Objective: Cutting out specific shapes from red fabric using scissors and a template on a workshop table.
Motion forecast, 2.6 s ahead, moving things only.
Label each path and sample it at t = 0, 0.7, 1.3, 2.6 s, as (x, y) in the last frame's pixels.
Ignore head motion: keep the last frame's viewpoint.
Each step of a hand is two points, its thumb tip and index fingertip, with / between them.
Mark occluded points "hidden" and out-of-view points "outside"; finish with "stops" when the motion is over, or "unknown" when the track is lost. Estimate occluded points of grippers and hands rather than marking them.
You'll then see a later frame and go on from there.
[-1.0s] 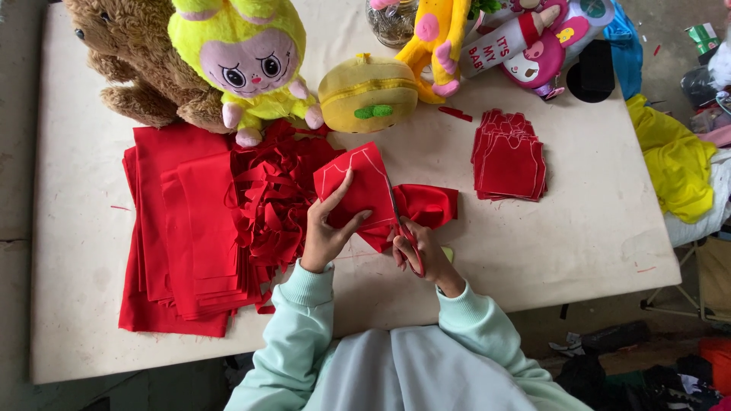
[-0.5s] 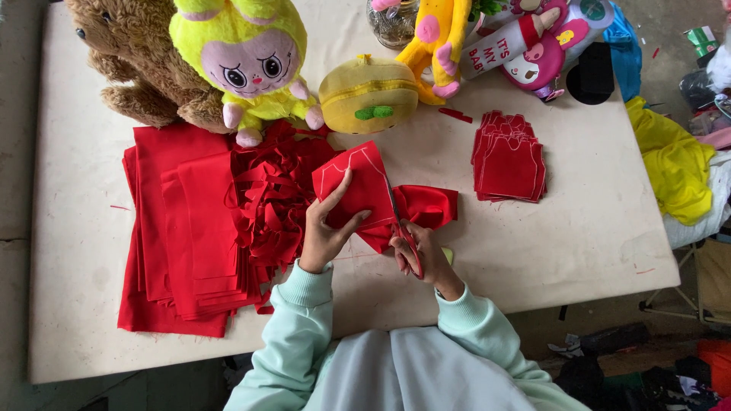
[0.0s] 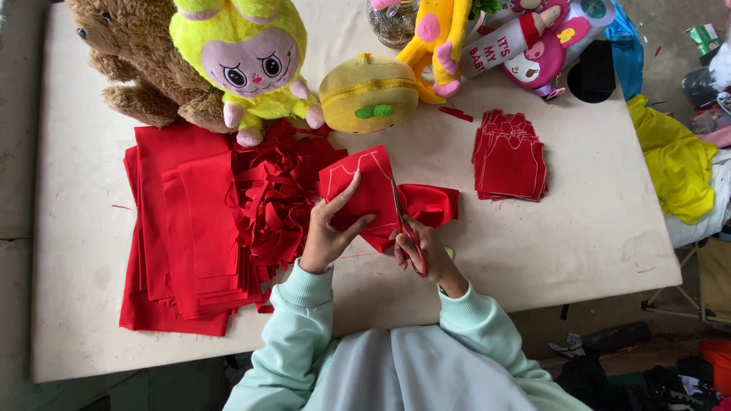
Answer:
red fabric piece with white outline: (362, 190) (359, 187) (364, 192) (367, 207)
red-handled scissors: (405, 229) (404, 230) (409, 230) (424, 243)
right hand: (397, 233)/(392, 241) (393, 234)/(394, 243) (398, 236)/(396, 243) (420, 258)/(412, 255)

